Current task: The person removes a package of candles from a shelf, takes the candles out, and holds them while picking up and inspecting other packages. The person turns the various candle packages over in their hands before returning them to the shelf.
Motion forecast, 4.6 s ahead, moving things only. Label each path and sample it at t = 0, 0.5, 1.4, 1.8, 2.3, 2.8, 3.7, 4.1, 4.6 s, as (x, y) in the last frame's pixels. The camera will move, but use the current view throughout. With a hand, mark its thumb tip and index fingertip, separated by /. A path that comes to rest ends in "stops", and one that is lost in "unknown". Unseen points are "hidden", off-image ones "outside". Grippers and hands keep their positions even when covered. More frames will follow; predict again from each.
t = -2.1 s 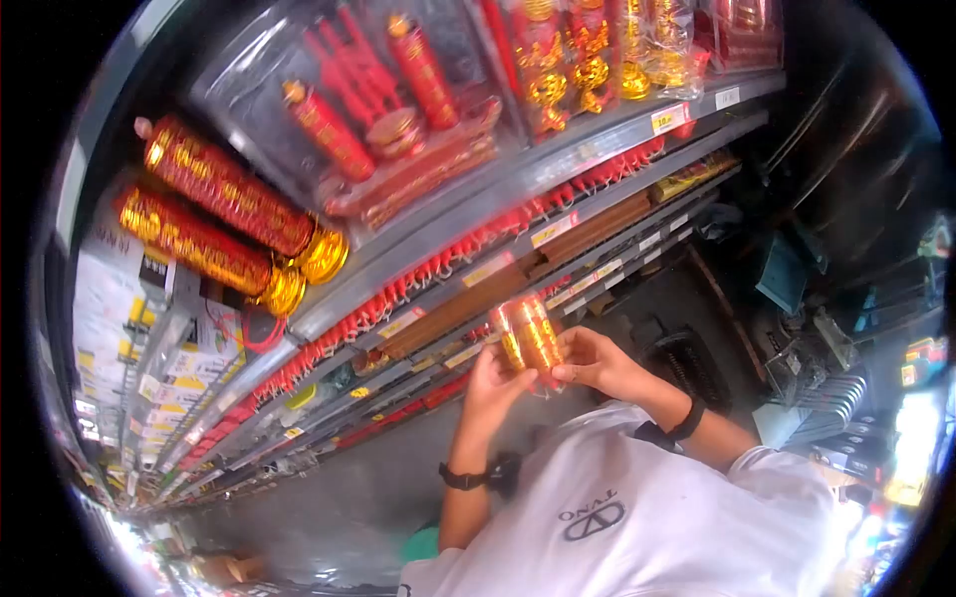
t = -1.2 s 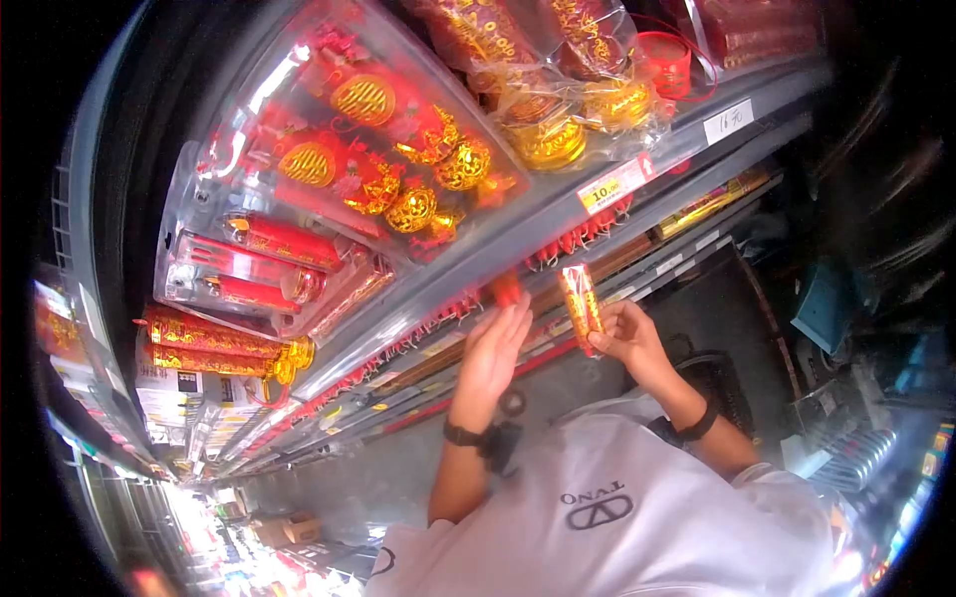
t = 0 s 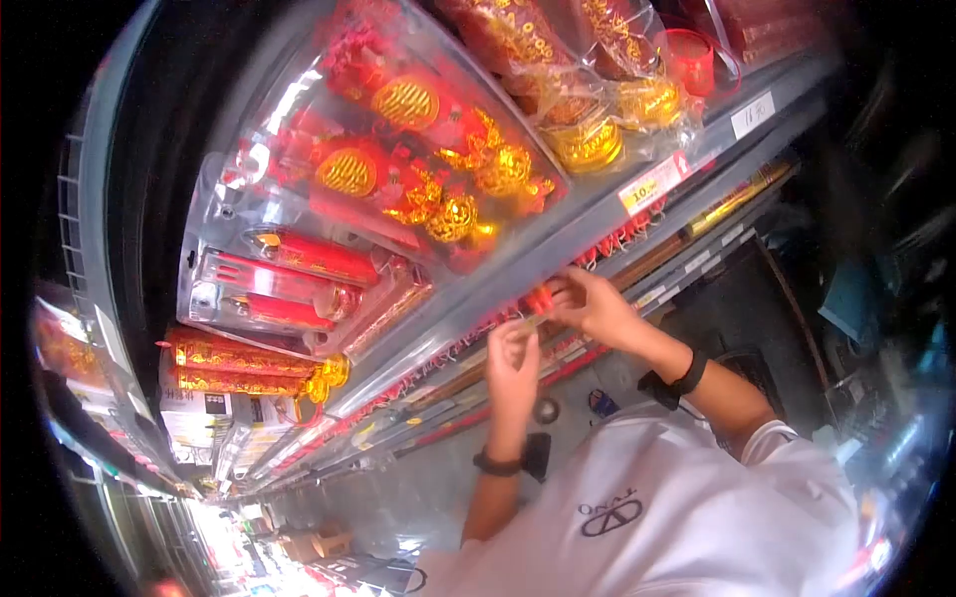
red and gold candle twin pack: (539, 300) (551, 279) hidden hidden hidden (562, 267) stops
left hand: (534, 338)/(522, 320) (523, 328)/(490, 300) (440, 521)/(428, 535) (473, 559)/(460, 584) outside (468, 594)/outside (526, 565)/(433, 579) (500, 556)/(496, 527) outside/(511, 569)
right hand: (548, 312)/(545, 282) (544, 311)/(544, 290) (565, 333)/(566, 306) (638, 327)/(640, 306) (644, 329)/(645, 306) (638, 334)/(641, 311) stops

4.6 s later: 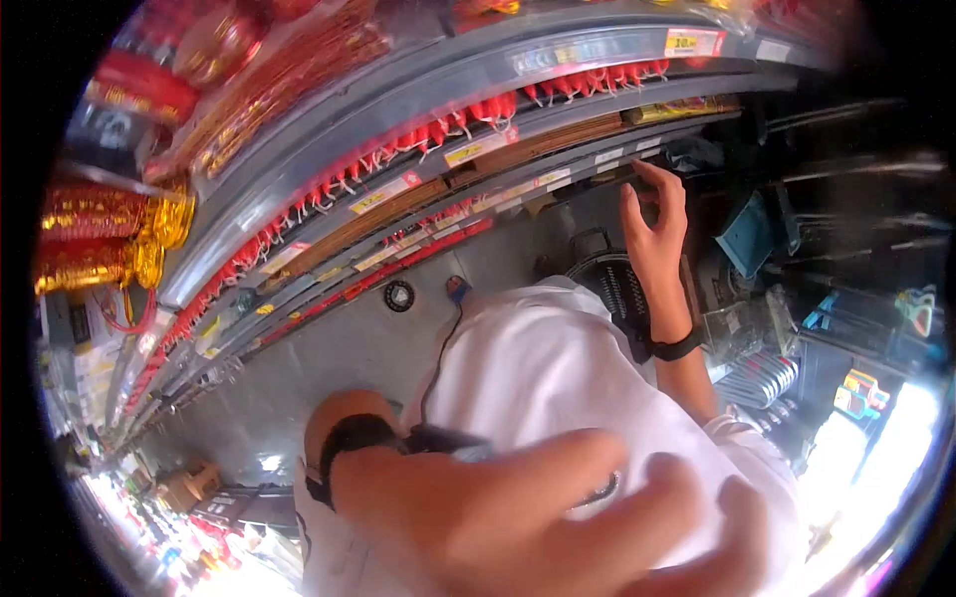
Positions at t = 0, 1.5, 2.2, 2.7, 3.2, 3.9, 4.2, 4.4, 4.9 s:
red and gold candle twin pack: (493, 109) (493, 109) (493, 109) (512, 103) (530, 114) (483, 180) (470, 200) (460, 210) (471, 202)
left hand: (740, 586)/(761, 508) (790, 464)/(819, 445) (543, 146)/(569, 124) (502, 112)/(499, 90) (527, 128)/(534, 146) (514, 200)/(514, 183) (480, 227)/(482, 212) (461, 241)/(465, 225) (469, 238)/(474, 217)
right hand: (625, 190)/(635, 166) (650, 184)/(659, 162) (597, 111)/(606, 106) (568, 89)/(568, 104) (577, 126)/(566, 148) (630, 129)/(636, 121) (567, 94)/(578, 67) (572, 83)/(580, 55) (568, 72)/(579, 42)

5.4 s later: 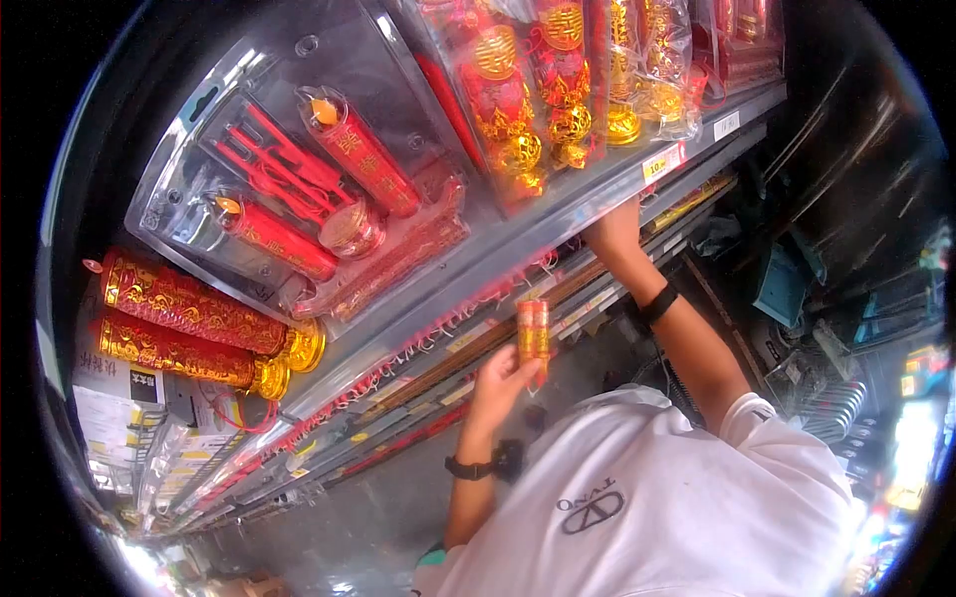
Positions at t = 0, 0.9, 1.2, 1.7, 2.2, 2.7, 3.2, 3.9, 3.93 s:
red and gold candle twin pack: (533, 337) (580, 305) (637, 277) (686, 261) (663, 268) (640, 300) (493, 381) (424, 421) (424, 422)
red and gold candle twin pack: hidden (617, 248) (648, 292) (680, 285) (659, 285) (637, 304) (544, 351) (524, 351) (526, 350)
left hand: (536, 362)/(538, 344) (568, 344)/(564, 324) (603, 321)/(602, 304) (653, 309)/(646, 294) (637, 316)/(629, 297) (616, 344)/(604, 317) (522, 397)/(518, 370) (494, 400)/(494, 376) (495, 401)/(496, 376)
right hand: (575, 211)/(581, 178) (629, 264)/(628, 256) (663, 306)/(656, 307) (694, 306)/(693, 298) (679, 303)/(673, 296) (650, 319)/(647, 318) (557, 374)/(559, 364) (528, 382)/(537, 371) (529, 382)/(538, 370)

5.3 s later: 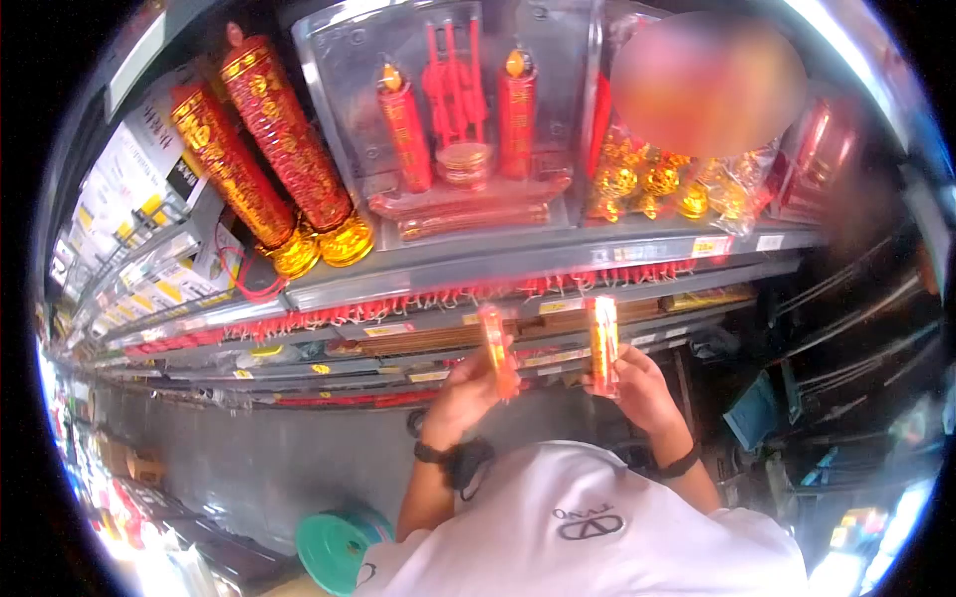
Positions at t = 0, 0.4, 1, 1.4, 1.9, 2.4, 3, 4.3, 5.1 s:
red and gold candle twin pack: (497, 352) (535, 346) (532, 346) (552, 400) (538, 339) (555, 340) (524, 373) (610, 311) (615, 282)
red and gold candle twin pack: (603, 345) (629, 326) (634, 345) (625, 395) (614, 344) (606, 339) (549, 367) (641, 331) (677, 321)
left hand: (490, 369)/(506, 339) (530, 372)/(529, 344) (537, 374)/(525, 344) (527, 385)/(532, 384) (544, 369)/(532, 338) (558, 377)/(547, 347) (517, 390)/(523, 365) (621, 345)/(613, 316) (617, 302)/(608, 275)
right hand: (620, 361)/(606, 354) (615, 359)/(635, 335) (610, 379)/(623, 341) (638, 374)/(651, 364) (613, 373)/(615, 360) (601, 372)/(607, 358) (561, 396)/(567, 356) (646, 360)/(652, 335) (680, 347)/(682, 327)

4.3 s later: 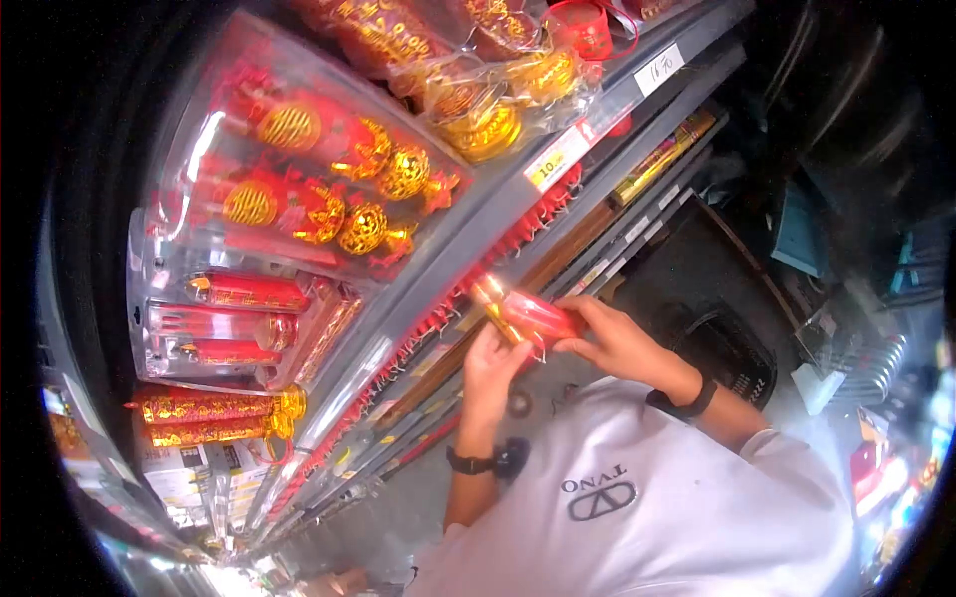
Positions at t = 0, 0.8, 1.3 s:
red and gold candle twin pack: (500, 310) (498, 266) hidden
red and gold candle twin pack: (541, 316) (589, 266) (586, 266)
left hand: (529, 342)/(513, 307) (513, 285)/(485, 264) (512, 283)/(509, 248)
right hand: (561, 348)/(562, 306) (607, 297)/(605, 262) (603, 297)/(603, 263)

